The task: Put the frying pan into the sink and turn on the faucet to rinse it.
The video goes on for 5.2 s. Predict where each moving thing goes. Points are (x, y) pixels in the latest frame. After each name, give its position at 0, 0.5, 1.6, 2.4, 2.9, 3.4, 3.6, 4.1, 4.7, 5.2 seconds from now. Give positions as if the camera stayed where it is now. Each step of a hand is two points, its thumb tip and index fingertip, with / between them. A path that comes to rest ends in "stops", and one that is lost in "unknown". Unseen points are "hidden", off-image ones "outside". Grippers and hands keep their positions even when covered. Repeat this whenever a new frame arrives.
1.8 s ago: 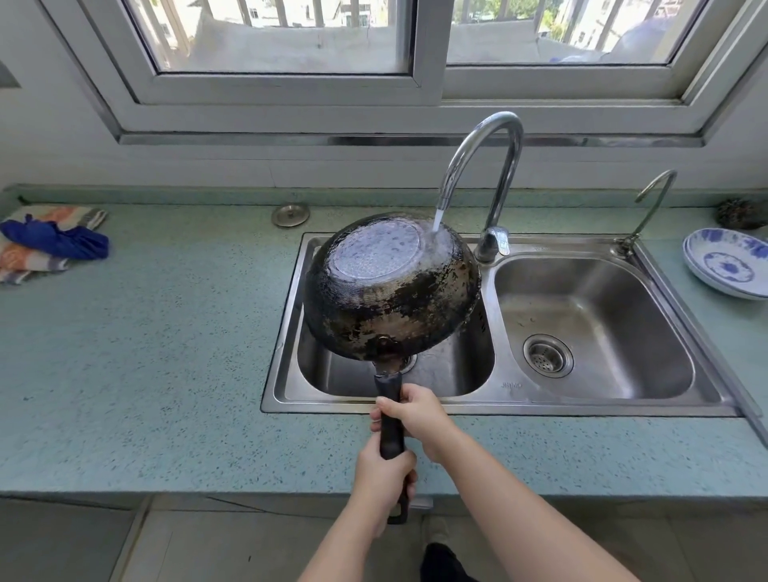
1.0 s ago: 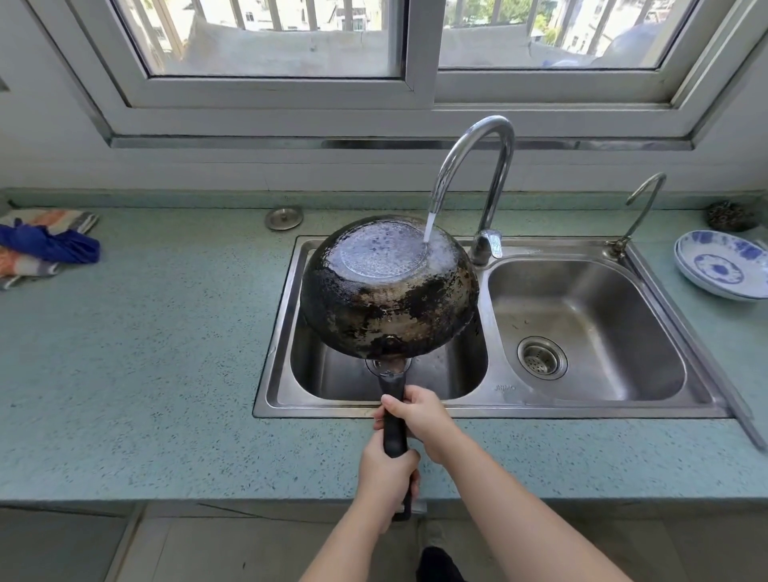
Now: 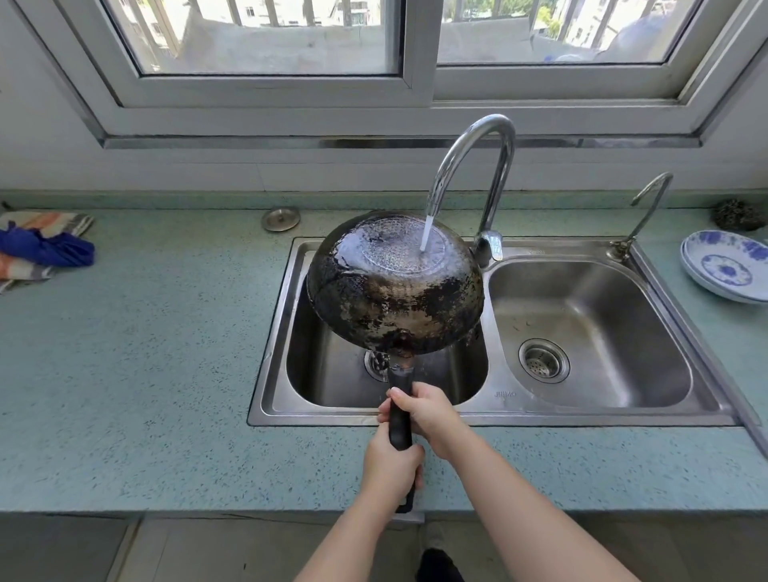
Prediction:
left hand: (413, 451)/(416, 433) (409, 443)/(414, 428) (430, 427)/(429, 422) (420, 435)/(422, 426) (411, 445)/(410, 437) (407, 449)/(408, 441) (400, 455)/(405, 441) (377, 445)/(382, 417) (389, 450)/(395, 430) (397, 446)/(402, 428)
right hand: (389, 393)/(386, 403) (388, 384)/(386, 394) (401, 374)/(401, 381) (391, 376)/(390, 383) (378, 386)/(380, 393) (379, 389)/(380, 396) (381, 390)/(381, 398) (369, 386)/(362, 393) (372, 383)/(371, 391) (383, 385)/(377, 395)

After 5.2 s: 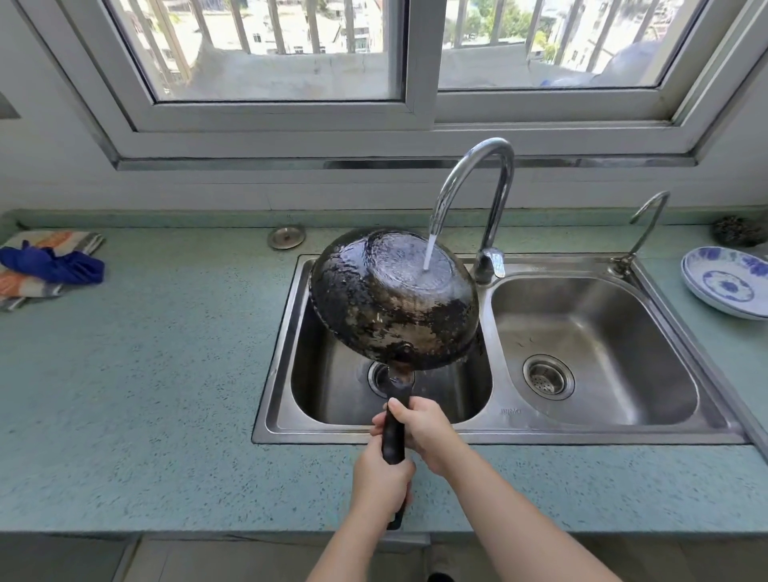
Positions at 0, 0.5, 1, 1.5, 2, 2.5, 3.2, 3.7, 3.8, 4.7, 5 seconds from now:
black frying pan: (395, 300) (393, 297) (395, 300) (388, 303) (415, 304) (374, 310) (377, 321) (363, 301) (357, 297) (331, 296) (336, 294)
left hand: (402, 465)/(407, 446) (399, 467)/(404, 454) (390, 469)/(398, 455) (352, 468)/(355, 425) (376, 489)/(371, 477) (357, 479)/(361, 476) (405, 482)/(407, 460) (355, 461)/(341, 417) (349, 456)/(334, 417) (348, 462)/(343, 434) (337, 464)/(318, 430)
right hand: (387, 402)/(382, 412) (378, 400)/(379, 408) (382, 402)/(376, 410) (353, 413)/(352, 414) (362, 408)/(355, 419) (348, 411)/(335, 425) (383, 421)/(376, 432) (329, 419)/(337, 417) (317, 424)/(326, 420) (318, 420)/(314, 421) (320, 421)/(318, 418)

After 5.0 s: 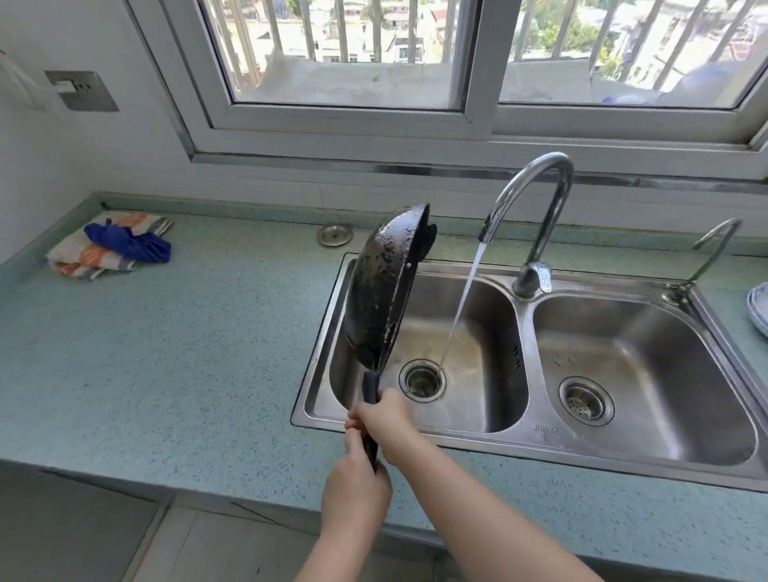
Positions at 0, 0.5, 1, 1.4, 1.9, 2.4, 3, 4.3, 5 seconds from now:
black frying pan: (384, 292) (378, 290) (393, 292) (404, 292) (409, 296) (429, 298) (434, 297) (432, 303) (423, 300)
left hand: (371, 454)/(355, 419) (375, 473)/(370, 466) (368, 471)/(364, 462) (379, 472)/(375, 464) (374, 474)/(370, 461) (410, 476)/(401, 458) (431, 475)/(423, 458) (424, 481)/(415, 462) (422, 483)/(417, 461)
right hand: (357, 411)/(356, 408) (357, 406)/(355, 404) (345, 400)/(341, 408) (355, 396)/(353, 399) (352, 400)/(350, 401) (386, 400)/(382, 403) (401, 401)/(397, 405) (398, 406)/(391, 411) (390, 408)/(386, 412)

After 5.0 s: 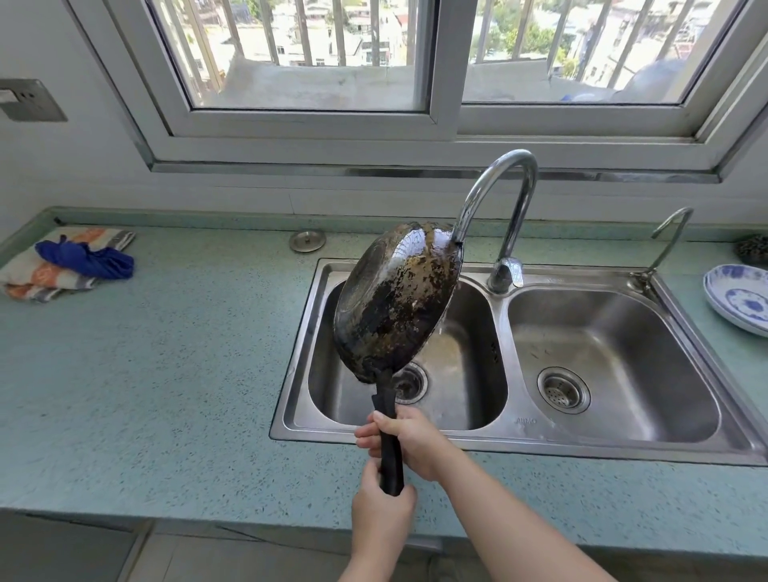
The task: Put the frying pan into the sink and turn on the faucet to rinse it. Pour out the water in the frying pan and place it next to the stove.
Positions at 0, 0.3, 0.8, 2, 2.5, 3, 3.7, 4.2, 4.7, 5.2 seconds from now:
black frying pan: (397, 302) (392, 302) (382, 303) (374, 325) (401, 329) (409, 335) stops
left hand: (407, 487)/(400, 465) (397, 489)/(391, 472) (388, 494)/(386, 475) (420, 494)/(417, 494) (428, 500)/(425, 494) (426, 500)/(412, 487) (449, 404)/(432, 380) (469, 363)/(450, 352) (442, 431)/(429, 394) (416, 497)/(387, 460)
right hand: (371, 414)/(367, 417) (362, 414)/(363, 420) (352, 420)/(353, 425) (381, 438)/(394, 432) (397, 439)/(407, 436) (398, 454)/(410, 443) (504, 365)/(512, 340) (505, 350)/(511, 298) (509, 336)/(513, 306) (450, 455)/(448, 439)

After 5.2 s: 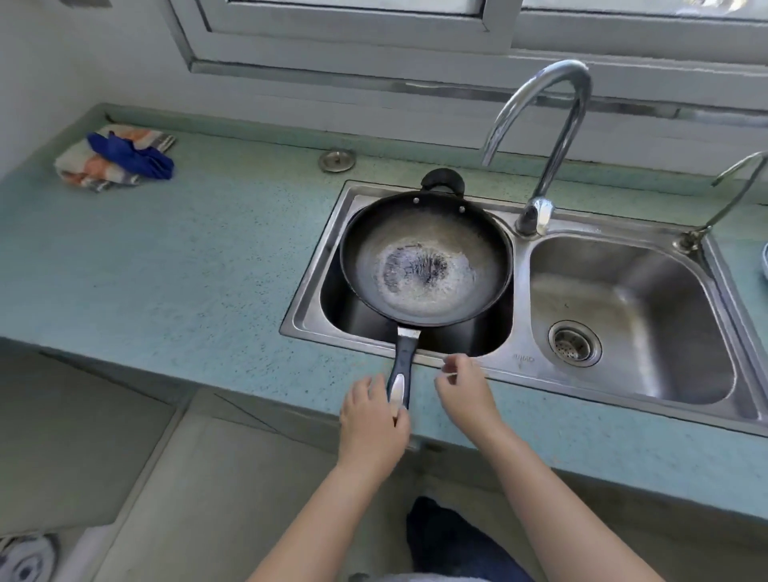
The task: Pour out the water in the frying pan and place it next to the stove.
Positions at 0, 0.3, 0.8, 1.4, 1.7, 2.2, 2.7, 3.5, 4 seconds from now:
black frying pan: (426, 262) (427, 260) (429, 259) (440, 248) (440, 257) (434, 253) (431, 251) (421, 252) (421, 252)
left hand: (399, 398)/(379, 365) (410, 413)/(391, 395) (406, 392)/(396, 389) (419, 398)/(422, 385) (419, 428)/(423, 413) (407, 424)/(406, 406) (391, 422)/(396, 412) (385, 425)/(394, 412) (385, 427)/(394, 414)
right hand: (439, 371)/(441, 359) (399, 384)/(399, 391) (398, 367)/(404, 368) (410, 353)/(398, 355) (408, 373)/(404, 379) (394, 371)/(391, 381) (381, 374)/(382, 380) (374, 376)/(382, 380) (374, 376)/(383, 380)

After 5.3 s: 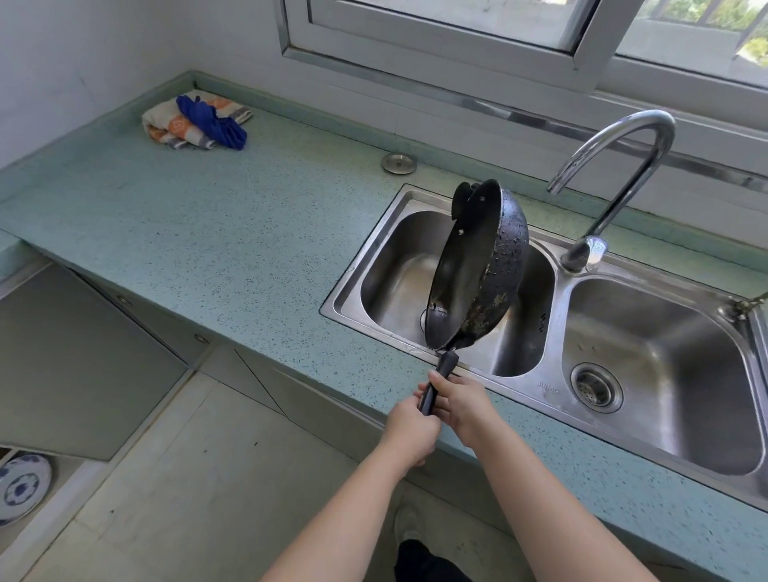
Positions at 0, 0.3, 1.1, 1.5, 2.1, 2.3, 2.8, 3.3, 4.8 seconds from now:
black frying pan: (478, 269) (484, 277) (485, 291) (488, 291) (486, 288) (477, 278) (386, 266) (132, 352) hidden
left hand: (430, 417)/(440, 407) (457, 425)/(455, 407) (491, 437)/(480, 415) (495, 443)/(482, 422) (494, 435)/(475, 417) (489, 429)/(471, 411) (427, 438)/(412, 426) (263, 546)/(236, 519) unknown
right hand: (427, 375)/(426, 382) (449, 381)/(442, 391) (454, 400)/(465, 404) (453, 403)/(462, 402) (453, 398)/(467, 393) (446, 392)/(462, 386) (378, 397)/(399, 387) (196, 517)/(223, 486) unknown

